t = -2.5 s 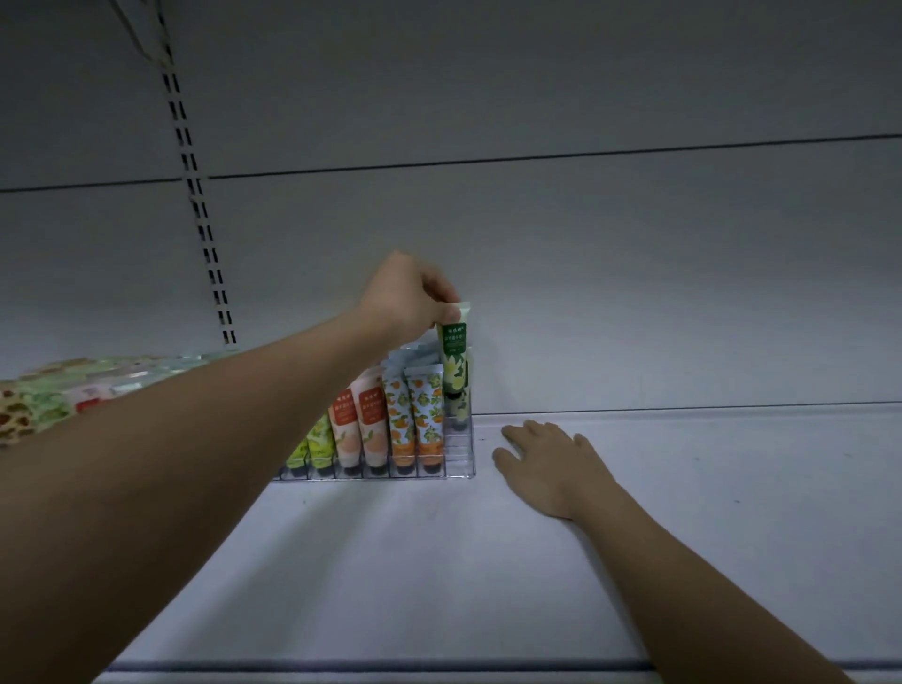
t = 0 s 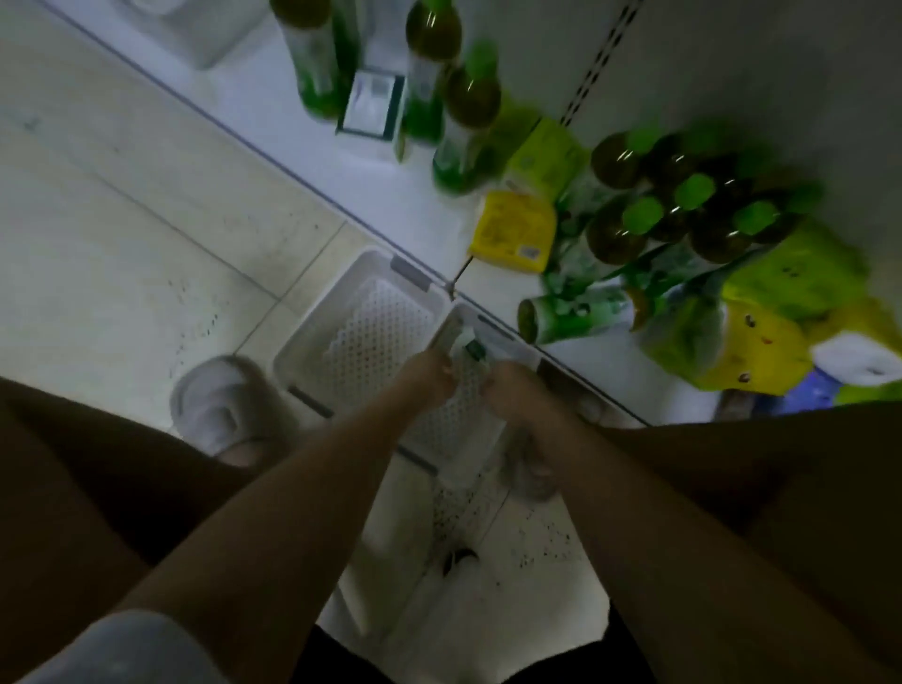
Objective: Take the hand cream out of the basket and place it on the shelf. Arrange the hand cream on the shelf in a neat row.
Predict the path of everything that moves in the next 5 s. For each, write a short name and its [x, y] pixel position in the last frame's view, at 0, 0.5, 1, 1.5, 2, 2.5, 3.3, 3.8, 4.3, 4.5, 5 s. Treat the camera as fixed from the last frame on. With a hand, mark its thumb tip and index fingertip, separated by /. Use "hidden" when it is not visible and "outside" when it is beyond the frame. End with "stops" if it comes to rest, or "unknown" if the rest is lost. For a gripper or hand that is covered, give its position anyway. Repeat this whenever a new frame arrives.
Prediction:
green and white floral hand cream tube: [474, 348] [482, 351] [490, 354] [505, 263] hidden hidden hidden hidden hidden hidden hidden

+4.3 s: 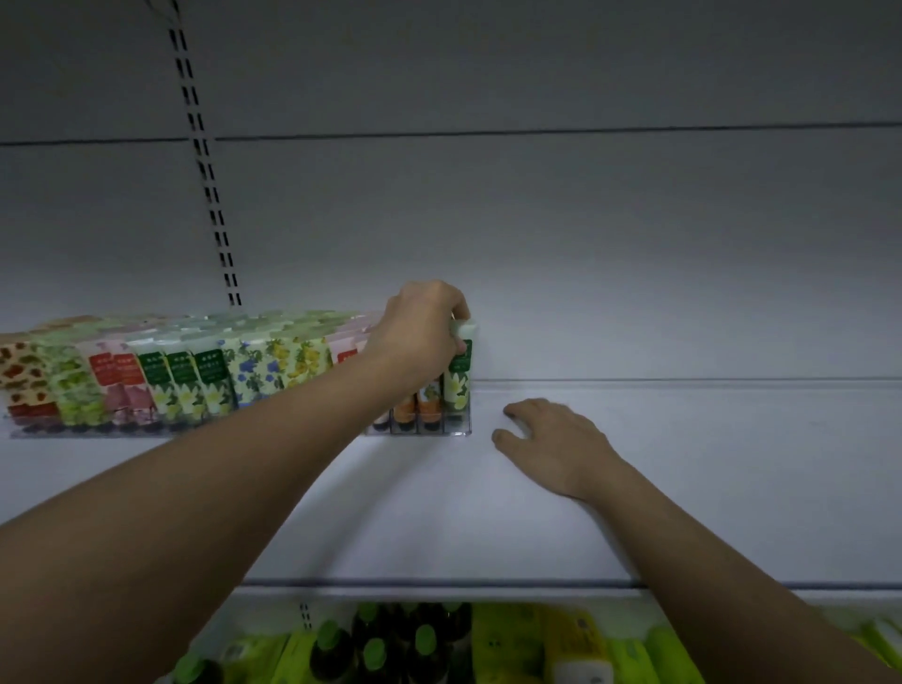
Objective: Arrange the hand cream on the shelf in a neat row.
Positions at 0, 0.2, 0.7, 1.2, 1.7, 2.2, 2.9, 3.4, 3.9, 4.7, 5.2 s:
left hand: [457, 339]/[464, 312] [441, 344]/[452, 341] [407, 264]/[411, 255] [426, 287]/[432, 285] [430, 305]/[437, 300] [429, 311]/[439, 305] [404, 307]/[413, 301] [405, 306]/[403, 294] [402, 309]/[417, 302] [402, 320]/[413, 310] [413, 316]/[414, 314]
right hand: [493, 425]/[504, 400] [493, 427]/[504, 403] [524, 354]/[519, 350] [461, 277]/[453, 280] [467, 313]/[456, 316] [464, 313]/[455, 314] [436, 306]/[428, 306] [437, 306]/[425, 307] [449, 301]/[431, 308] [441, 307]/[425, 310] [424, 318]/[419, 314]

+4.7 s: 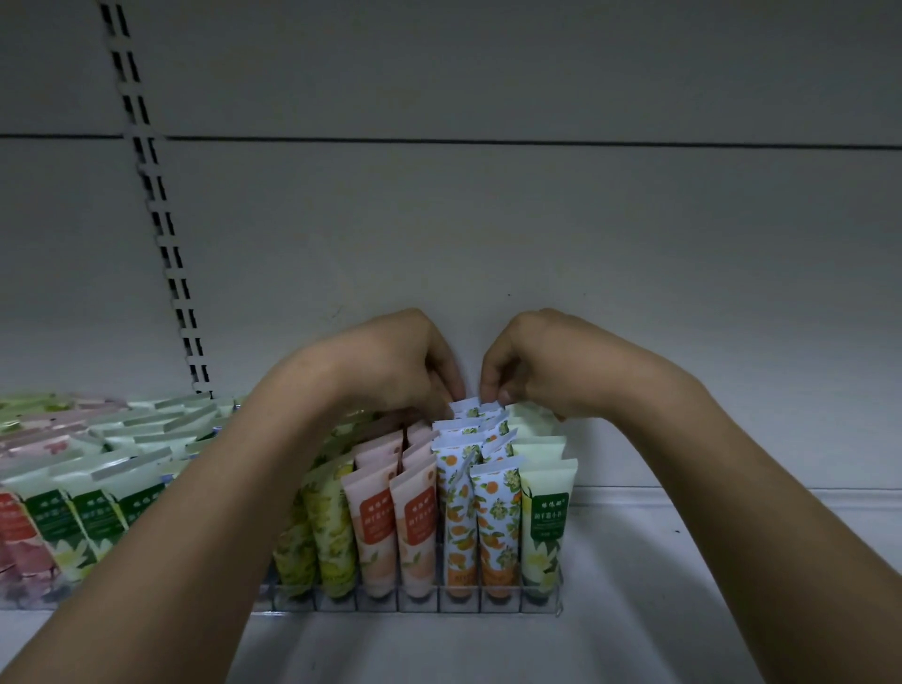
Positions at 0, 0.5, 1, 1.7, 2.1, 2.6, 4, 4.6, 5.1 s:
left hand: [450, 417]/[465, 402] [470, 418]/[471, 414] [485, 412]/[482, 407] [487, 410]/[489, 407] [474, 432]/[476, 426] [505, 426]/[495, 420] [467, 470]/[473, 453] [489, 483]/[491, 463] [455, 484]/[482, 450]
right hand: [503, 393]/[481, 400] [487, 420]/[480, 414] [525, 396]/[521, 396] [522, 414]/[508, 412] [492, 444]/[491, 435] [541, 440]/[535, 433] [487, 470]/[481, 467] [543, 477]/[535, 470] [543, 476]/[537, 468]

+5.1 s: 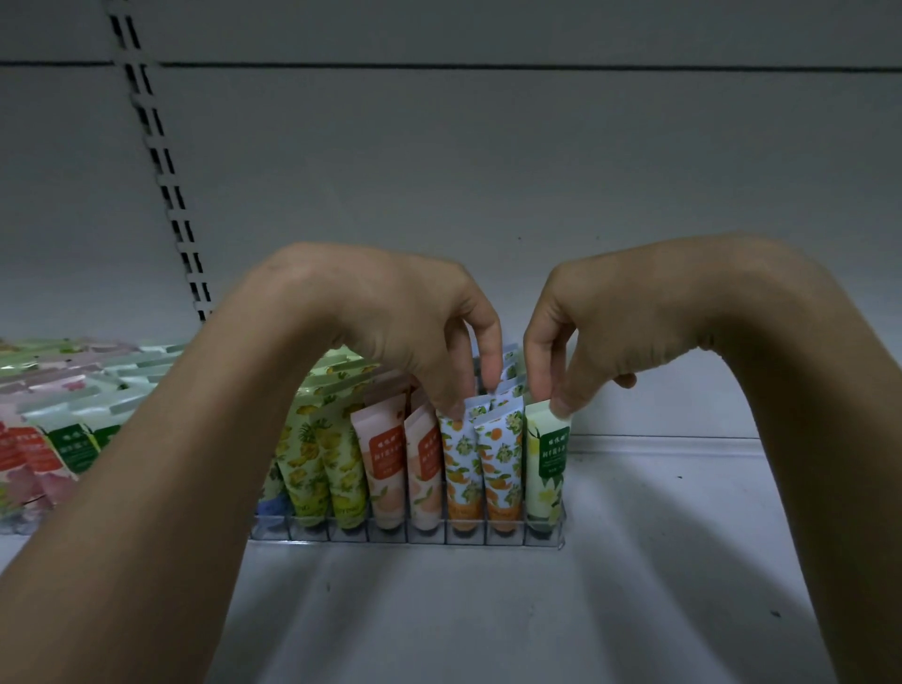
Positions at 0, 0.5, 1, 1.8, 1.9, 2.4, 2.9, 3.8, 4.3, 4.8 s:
left hand: [463, 422]/[490, 390] [478, 421]/[479, 393] [479, 399]/[473, 369] [382, 400]/[395, 384] [379, 403]/[394, 386] [378, 400]/[392, 385] [375, 332]/[373, 338] [399, 371]/[401, 383] [403, 349]/[398, 364] [396, 407]/[407, 404]
right hand: [551, 416]/[545, 408] [499, 422]/[501, 398] [493, 407]/[498, 393] [393, 404]/[396, 406] [394, 403]/[401, 403] [386, 393]/[388, 393] [409, 318]/[403, 325] [408, 370]/[404, 378] [390, 364]/[394, 365] [390, 404]/[395, 404]

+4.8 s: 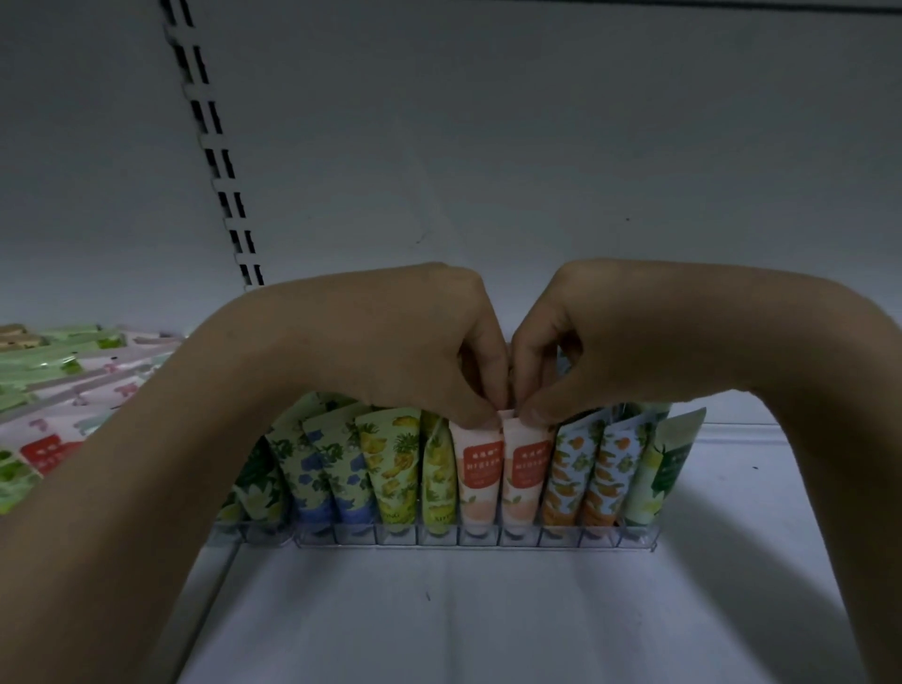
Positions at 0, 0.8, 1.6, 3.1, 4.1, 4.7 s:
left hand: [510, 421]/[519, 417] [500, 393]/[508, 391] [479, 360]/[500, 363] [480, 329]/[490, 337] [432, 364]/[420, 386] [411, 420]/[413, 413]
right hand: [505, 419]/[512, 420] [508, 382]/[512, 391] [507, 363]/[505, 368] [509, 337]/[493, 340] [423, 417]/[400, 421] [407, 435]/[406, 439]

